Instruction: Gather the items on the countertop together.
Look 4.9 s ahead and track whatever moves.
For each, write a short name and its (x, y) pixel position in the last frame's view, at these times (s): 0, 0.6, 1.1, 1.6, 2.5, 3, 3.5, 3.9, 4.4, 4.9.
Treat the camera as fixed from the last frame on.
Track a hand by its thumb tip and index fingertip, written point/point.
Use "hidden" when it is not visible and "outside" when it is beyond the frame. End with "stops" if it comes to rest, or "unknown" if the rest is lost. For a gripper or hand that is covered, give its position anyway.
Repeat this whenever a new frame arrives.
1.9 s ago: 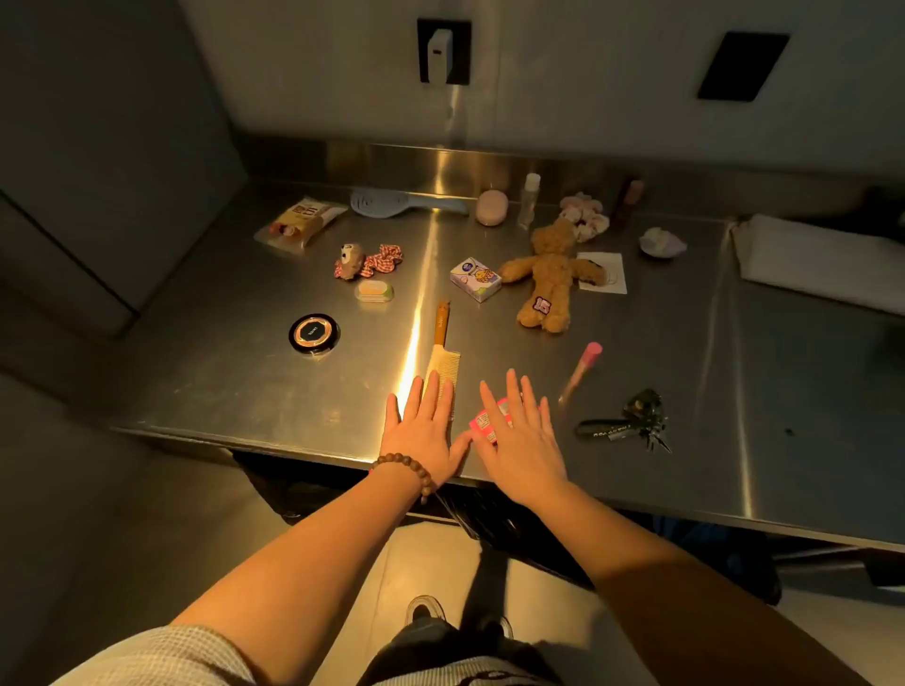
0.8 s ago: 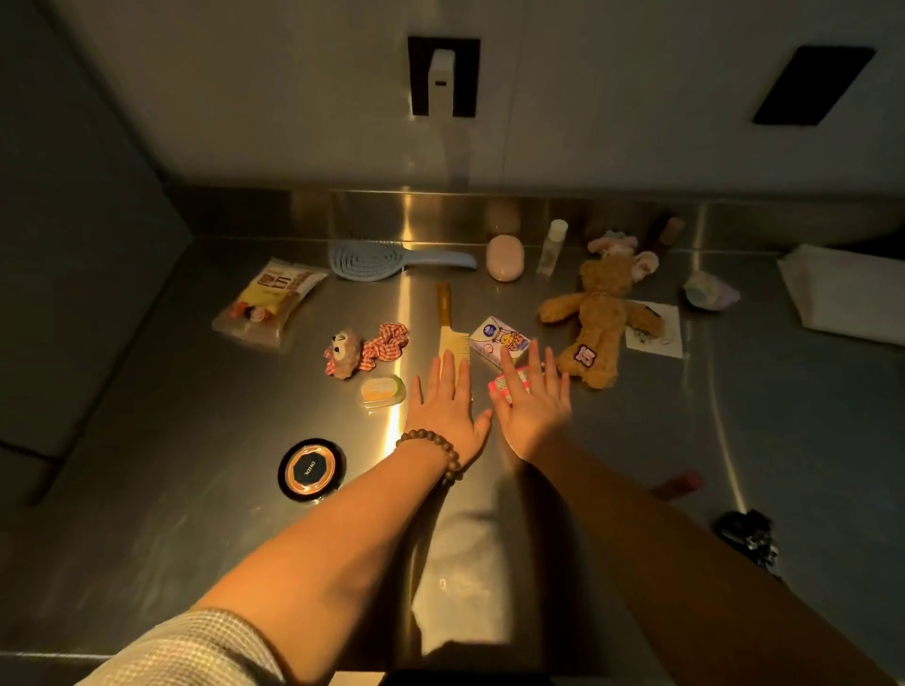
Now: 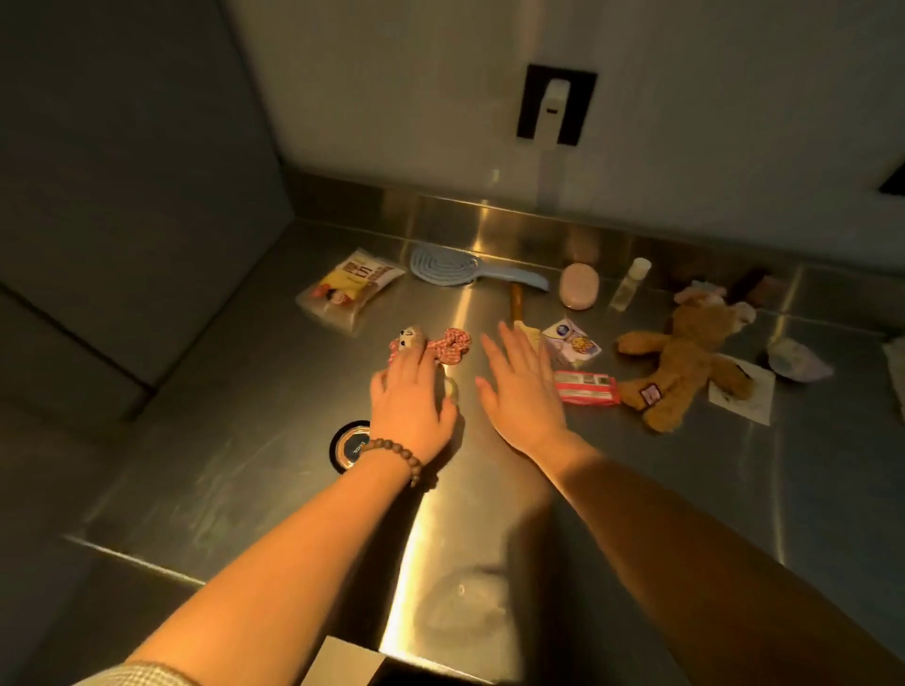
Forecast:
small white and purple tissue pack: (571, 341) (571, 341) (571, 341) (571, 341) (571, 341) (594, 345) (615, 349) (596, 334) stops
brown teddy bear: (684, 361) (684, 361) (684, 361) (684, 361) (684, 361) (684, 361) (676, 404) (700, 375) stops
round black compact with gold ring: (352, 446) (381, 411) (479, 344) (512, 352) stops
red checked scrunchie with plush face: (431, 345) (443, 329) (525, 296) (530, 295) (568, 307) (517, 305) (542, 306) stops
yellow and white snack bag: (349, 287) (349, 287) (349, 287) (358, 276) (436, 288) (435, 287) (440, 298) stops
light blue hairbrush: (467, 269) (467, 269) (467, 269) (449, 265) (509, 277) (505, 272) (512, 276) stops
pink oval case: (578, 286) (578, 286) (578, 286) (578, 286) (610, 292) stops
lip gloss tube with pink cap: (715, 564) (715, 564) (715, 564) (715, 564) (715, 564) (715, 564) (715, 564) (715, 564) (715, 564) (709, 482)
bunch of keys with dark strap: (788, 642) (788, 642) (788, 642) (788, 642) (788, 642) (788, 642) (788, 642) (788, 642) (766, 657) (748, 549)
left hand: (451, 393)/(432, 341) (414, 408)/(352, 362) (502, 343)/(462, 299) (425, 317)/(362, 274) (515, 335)/(452, 292) (505, 320)/(467, 276) (662, 392)/(618, 320) (848, 577)/(735, 447) (763, 611)/(676, 518) (720, 501)/(713, 486)
right hand: (479, 375)/(484, 330) (411, 374)/(405, 332) (496, 330)/(497, 300) (420, 290)/(429, 254) (488, 299)/(490, 269) (518, 272)/(527, 244) (694, 348)/(708, 312) (866, 532)/(875, 474) (774, 644)/(811, 585) (776, 548)/(767, 504)

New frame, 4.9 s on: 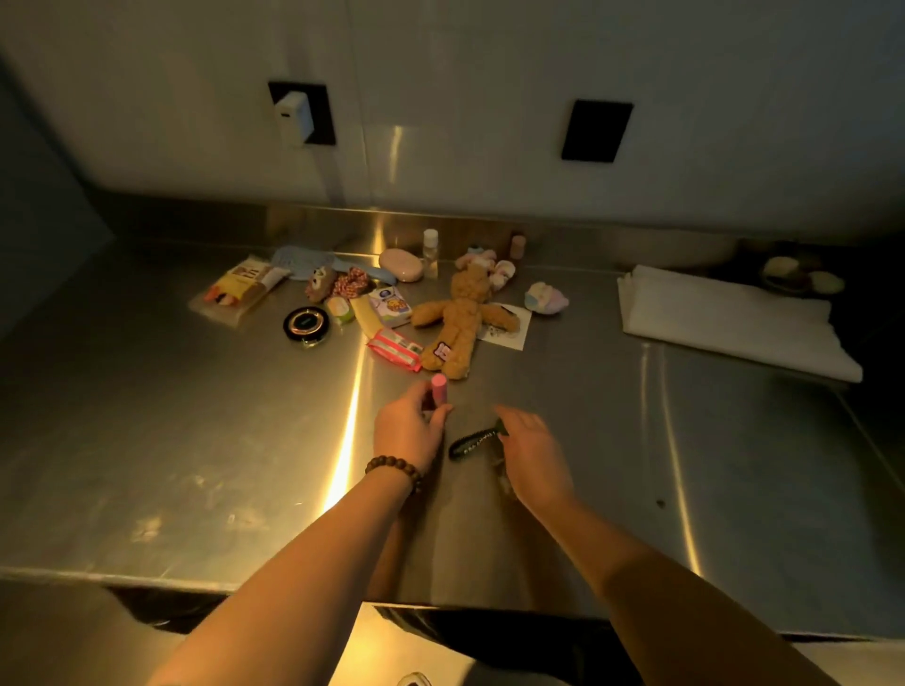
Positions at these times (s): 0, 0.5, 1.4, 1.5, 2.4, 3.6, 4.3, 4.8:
pink-red flat packet: (396, 349) (396, 349) (396, 349) (396, 349) (409, 336) (393, 329) (414, 330) (414, 330)
brown teddy bear: (462, 318) (462, 318) (462, 318) (462, 318) (458, 298) (461, 294) (451, 300) (451, 300)
lip gloss tube with pink cap: (438, 390) (444, 269) (435, 273) (436, 269) stops
bunch of keys with dark strap: (488, 443) (505, 289) (487, 281) (488, 279) (495, 277) stops
white card with drawing: (508, 327) (508, 327) (508, 327) (508, 327) (508, 327) (489, 335) (503, 332) (503, 332)
small pastel pouch: (546, 298) (546, 298) (546, 298) (546, 298) (546, 298) (517, 292) (532, 296) (532, 296)
left hand: (449, 404)/(441, 393) (450, 275)/(444, 269) (441, 284)/(427, 262) (443, 283)/(414, 255) (424, 321)/(387, 300) (471, 302)/(435, 283) (256, 296)/(226, 279) (258, 296)/(237, 281)
right hand: (502, 435)/(496, 403) (523, 287)/(515, 264) (493, 288)/(491, 254) (484, 287)/(492, 251) (440, 314)/(454, 282) (506, 302)/(528, 281) (308, 303)/(318, 270) (281, 308)/(307, 278)

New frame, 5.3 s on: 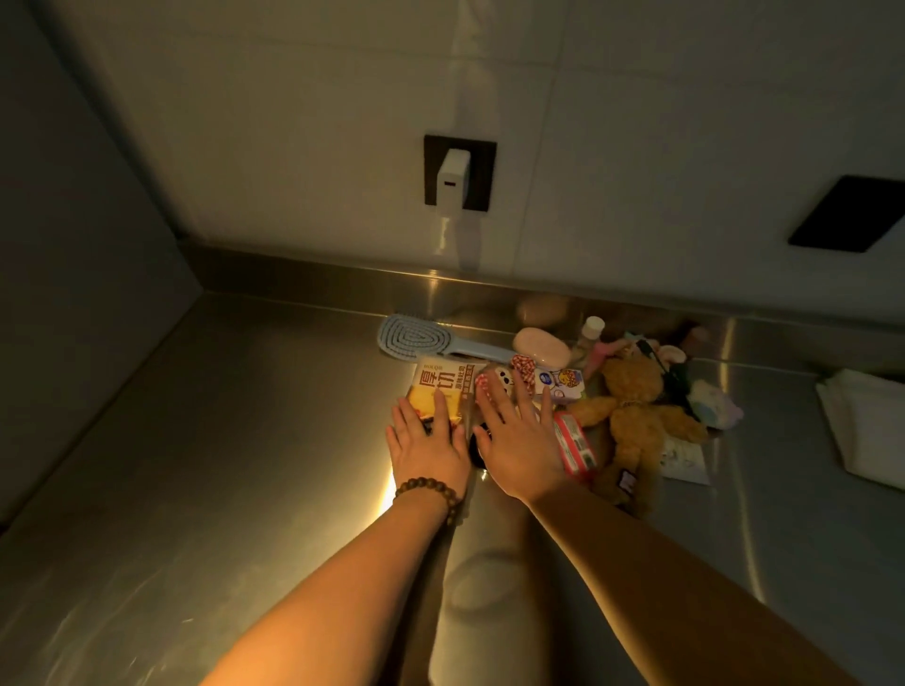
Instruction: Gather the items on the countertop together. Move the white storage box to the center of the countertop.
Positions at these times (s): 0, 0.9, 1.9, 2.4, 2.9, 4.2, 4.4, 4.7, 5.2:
round black compact with gold ring: (478, 447) (498, 452) hidden hidden hidden (509, 454) stops
white storage box: hidden hidden outside outside outside outside outside outside (900, 599)
left hand: (457, 421)/(434, 386) (593, 481)/(565, 424) outside outside outside outside outside outside outside/(857, 498)
right hand: (477, 421)/(482, 379) (650, 498)/(668, 456) outside outside outside outside outside outside outside

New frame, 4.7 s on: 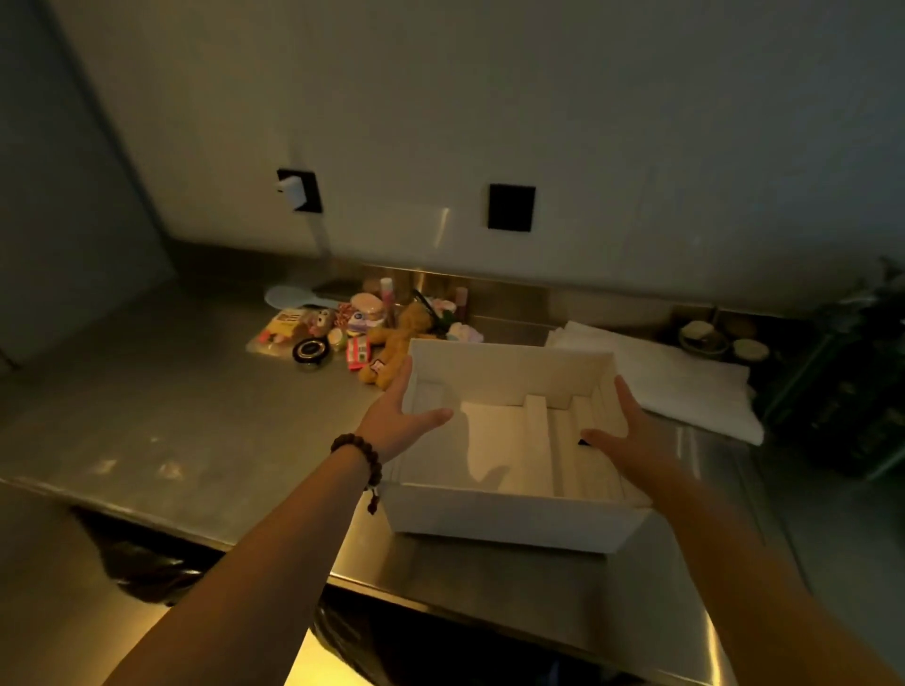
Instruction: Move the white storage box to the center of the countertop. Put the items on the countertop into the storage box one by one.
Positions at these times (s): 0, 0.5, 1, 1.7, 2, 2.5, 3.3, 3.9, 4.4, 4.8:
pink-red flat packet: (358, 352) (358, 352) (358, 352) (358, 352) (358, 352) (358, 352) (358, 352) (350, 347) (351, 349) (368, 301)
round black compact with gold ring: (311, 351) (311, 351) (311, 351) (311, 351) (311, 351) (311, 351) (312, 350) (312, 349) (311, 351) (344, 308)
white storage box: (509, 443) (512, 427) (528, 411) (546, 424) (562, 417) stops
left hand: (451, 405)/(407, 355) (459, 380)/(428, 332) (476, 362)/(456, 314) (499, 369)/(497, 310) (514, 360)/(511, 303) (486, 333)/(480, 304) (326, 315)/(311, 288) (316, 360)/(313, 323) (318, 359)/(313, 322) (349, 321)/(347, 283)
right hand: (575, 429)/(614, 368) (577, 420)/(619, 372) (586, 415)/(633, 368) (590, 437)/(651, 393) (605, 428)/(674, 389) (600, 376)/(646, 358) (370, 302)/(381, 278) (339, 352)/(357, 323) (348, 348)/(359, 335) (364, 302)/(381, 282)

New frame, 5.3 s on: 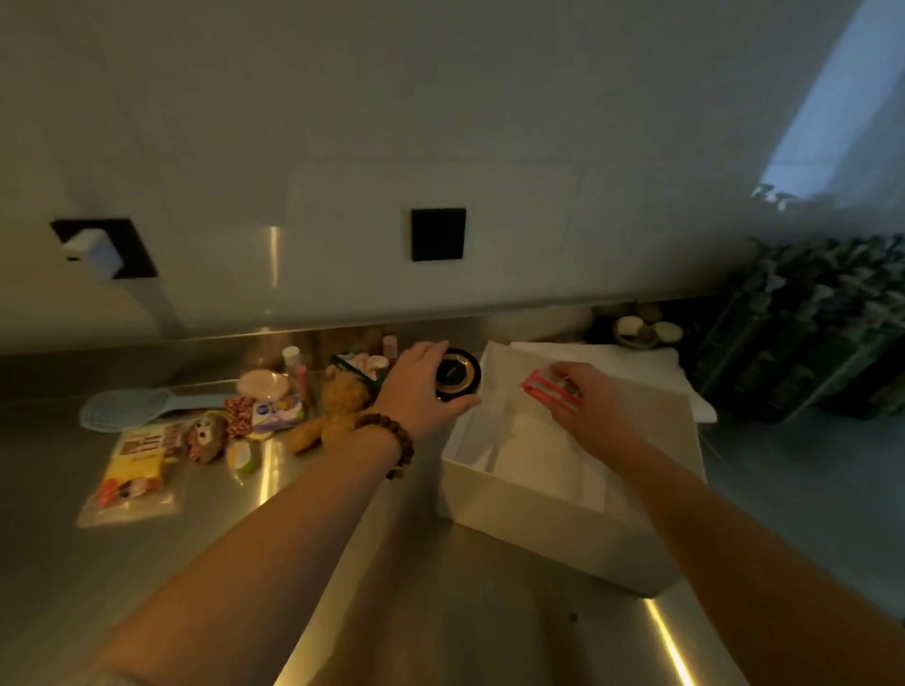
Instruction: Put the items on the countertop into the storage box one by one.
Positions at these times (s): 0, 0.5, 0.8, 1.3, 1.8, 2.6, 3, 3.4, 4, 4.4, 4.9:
pink-red flat packet: (552, 390) (517, 424) (522, 425) (516, 417) (526, 419) stops
round black compact with gold ring: (455, 375) (455, 372) (462, 367) (462, 371) (507, 376) (513, 444) stops
left hand: (479, 394)/(446, 337) (482, 389)/(443, 337) (488, 383)/(453, 331) (487, 390)/(454, 335) (528, 400)/(506, 339) (517, 435)/(466, 371) (512, 433)/(469, 370) (501, 424)/(465, 370) (350, 451)/(321, 413) (184, 499)/(156, 453) (199, 449)/(179, 407)
right hand: (541, 394)/(549, 367) (521, 427)/(513, 414) (531, 445)/(507, 410) (523, 469)/(510, 411) (526, 356)/(516, 361) (521, 438)/(528, 429) (529, 493)/(510, 447) (520, 462)/(509, 423) (357, 424)/(346, 387) (240, 461)/(247, 443) (255, 427)/(255, 389)

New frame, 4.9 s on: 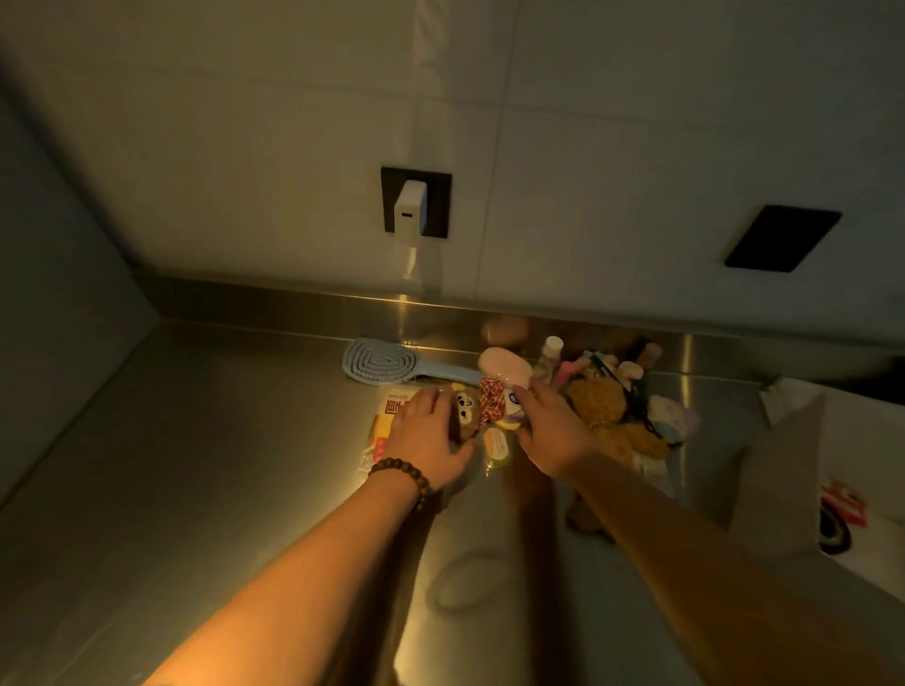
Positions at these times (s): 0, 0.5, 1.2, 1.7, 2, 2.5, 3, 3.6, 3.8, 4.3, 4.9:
small white and purple tissue pack: (515, 405) (514, 409) (678, 397) outside outside (895, 547) (875, 539) (896, 545) (904, 547) outside outside
red checked scrunchie with plush face: (475, 405) (481, 407) (575, 388) (810, 426) (841, 428) (842, 417) (845, 425) (860, 435) (860, 439) (885, 485) (851, 499)
left hand: (475, 437)/(449, 384) (481, 427)/(475, 389) (590, 415)/(576, 364) (865, 464)/(841, 400) (902, 467)/(876, 408) (897, 450)/(879, 393) (899, 459)/(881, 405) outside/(898, 413) outside/(895, 412) outside (872, 512)/(882, 476)
right hand: (517, 421)/(515, 377) (516, 421)/(514, 387) (670, 422)/(686, 361) outside outside/(874, 500) (878, 555)/(862, 500) (866, 547)/(849, 508) (845, 518)/(821, 472) (856, 515)/(821, 473) outside outside/(900, 513)

